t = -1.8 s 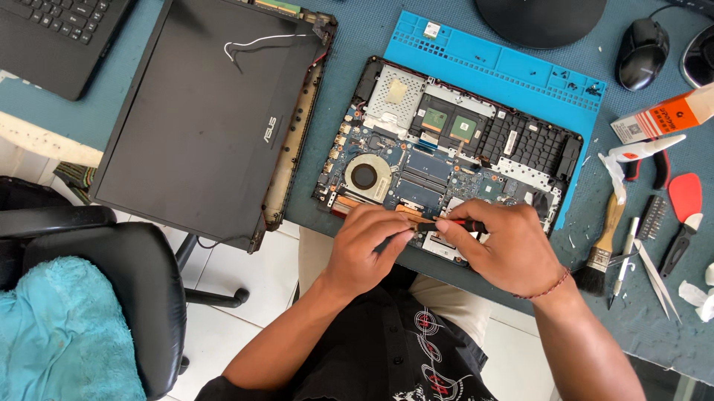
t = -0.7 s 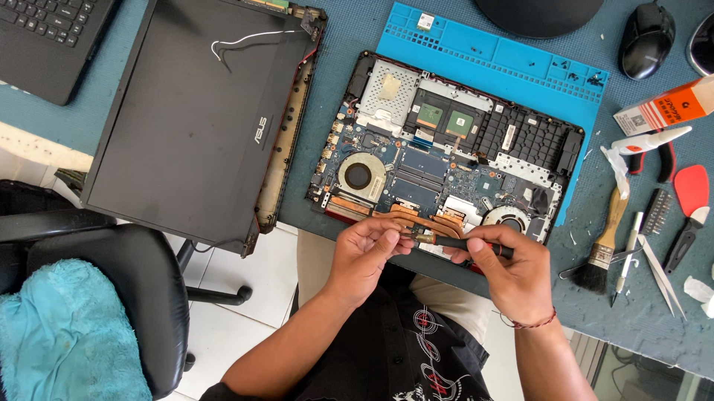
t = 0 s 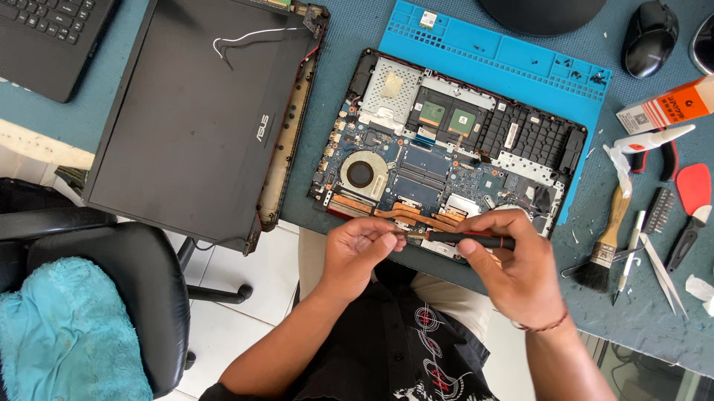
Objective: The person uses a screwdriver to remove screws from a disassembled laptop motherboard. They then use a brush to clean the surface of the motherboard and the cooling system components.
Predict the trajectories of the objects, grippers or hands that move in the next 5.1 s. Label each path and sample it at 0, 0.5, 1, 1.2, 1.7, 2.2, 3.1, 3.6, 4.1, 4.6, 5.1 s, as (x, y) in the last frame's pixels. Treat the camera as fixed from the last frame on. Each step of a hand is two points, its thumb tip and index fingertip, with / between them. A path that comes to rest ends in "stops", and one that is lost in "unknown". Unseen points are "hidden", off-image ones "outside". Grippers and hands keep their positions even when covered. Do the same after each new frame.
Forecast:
black and red precision screwdriver: (457, 238) (449, 226) (443, 226) (417, 230) hidden hidden hidden hidden hidden hidden hidden
left hand: (393, 240)/(393, 231) (416, 241)/(405, 231) (407, 233)/(406, 224) (403, 230)/(407, 223) (409, 243)/(406, 225) stops
right hand: (464, 244)/(476, 229) (441, 230)/(444, 220) (437, 230)/(439, 221) (421, 235)/(429, 229) (429, 241)/(423, 225) (432, 243)/(410, 216) (415, 242)/(421, 218) (447, 245)/(411, 213) (413, 239)/(438, 227) (439, 237)/(417, 212) (420, 237)/(422, 216)

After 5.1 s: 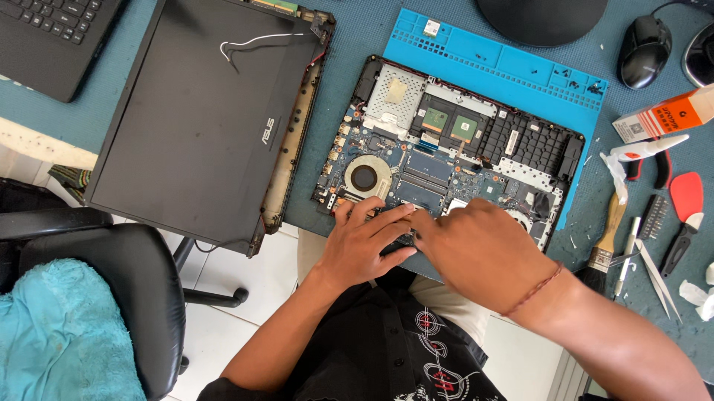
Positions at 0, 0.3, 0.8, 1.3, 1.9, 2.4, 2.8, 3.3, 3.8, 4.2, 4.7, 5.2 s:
right hand: (424, 240)/(426, 220) (447, 246)/(417, 221) (419, 239)/(440, 225) (416, 249)/(445, 228) (449, 247)/(423, 220) (418, 243)/(439, 227) (418, 243)/(444, 226) (434, 244)/(424, 216) (448, 249)/(422, 225) (450, 243)/(419, 219) (437, 235)/(437, 228) (416, 247)/(443, 230)

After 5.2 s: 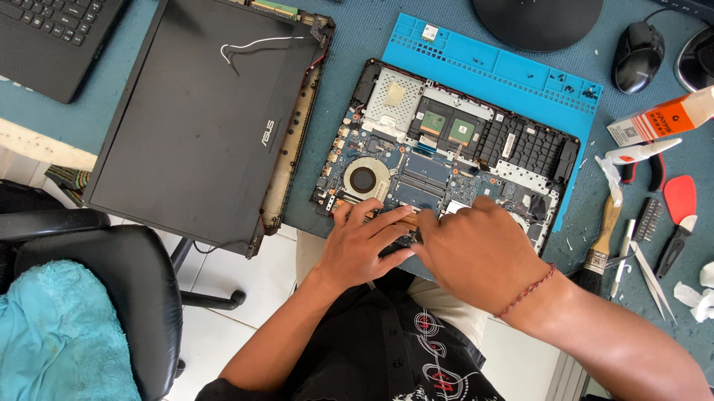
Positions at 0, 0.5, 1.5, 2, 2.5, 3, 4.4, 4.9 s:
black and red precision screwdriver: hidden hidden hidden (451, 239) (467, 260) (464, 259) (473, 259) (471, 255)
left hand: (414, 246)/(410, 226) (413, 247)/(410, 226) (415, 248)/(404, 232) (420, 248)/(419, 230) (427, 259)/(429, 258) (425, 257)/(426, 255) (418, 256)/(412, 253) (410, 253)/(405, 247)
right hand: (414, 247)/(441, 231) (420, 242)/(448, 228) (431, 236)/(446, 243) (465, 249)/(448, 237) (478, 267)/(470, 257) (466, 266)/(469, 249) (487, 262)/(495, 255) (486, 261)/(493, 250)

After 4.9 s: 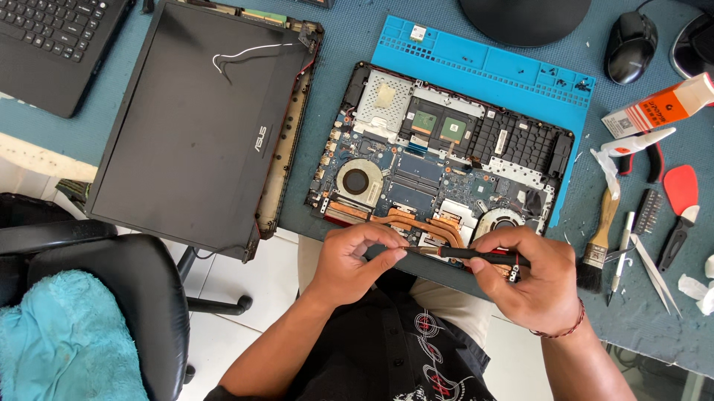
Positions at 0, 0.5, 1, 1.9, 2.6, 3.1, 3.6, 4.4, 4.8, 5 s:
black and red precision screwdriver: (462, 254) (452, 254) (445, 239) (415, 191) hidden hidden hidden hidden hidden hidden
left hand: (401, 254)/(395, 248) (390, 249)/(383, 239) (388, 247)/(381, 237) (413, 251)/(397, 228) stops
right hand: (477, 260)/(484, 249) (462, 267)/(466, 261) (449, 244)/(455, 232) (410, 194)/(408, 180) (407, 224)/(407, 209) (409, 210)/(407, 202) (401, 201)/(415, 193) (405, 199)/(419, 194) (407, 207)/(414, 195) (402, 211)/(407, 190)

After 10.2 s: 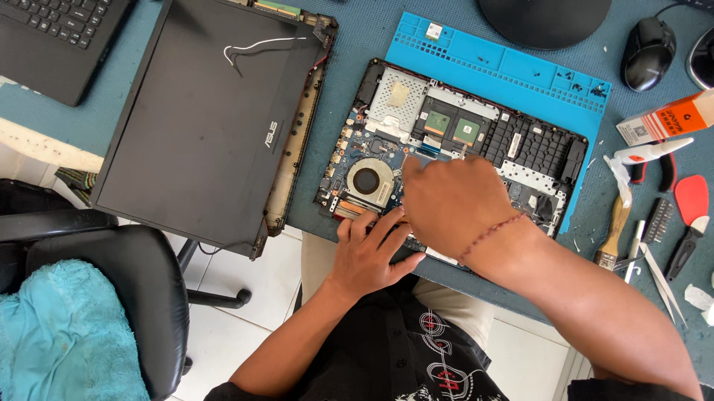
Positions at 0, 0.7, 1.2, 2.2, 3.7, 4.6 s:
left hand: (422, 251)/(407, 229) (423, 252)/(407, 229) (424, 252)/(408, 229) (422, 251)/(408, 229) (425, 254)/(409, 229) (446, 259)/(431, 229)
right hand: (420, 210)/(431, 190) (422, 208)/(430, 193) (421, 216)/(429, 199) (421, 221)/(421, 191) (426, 216)/(425, 196) (588, 278)/(590, 265)

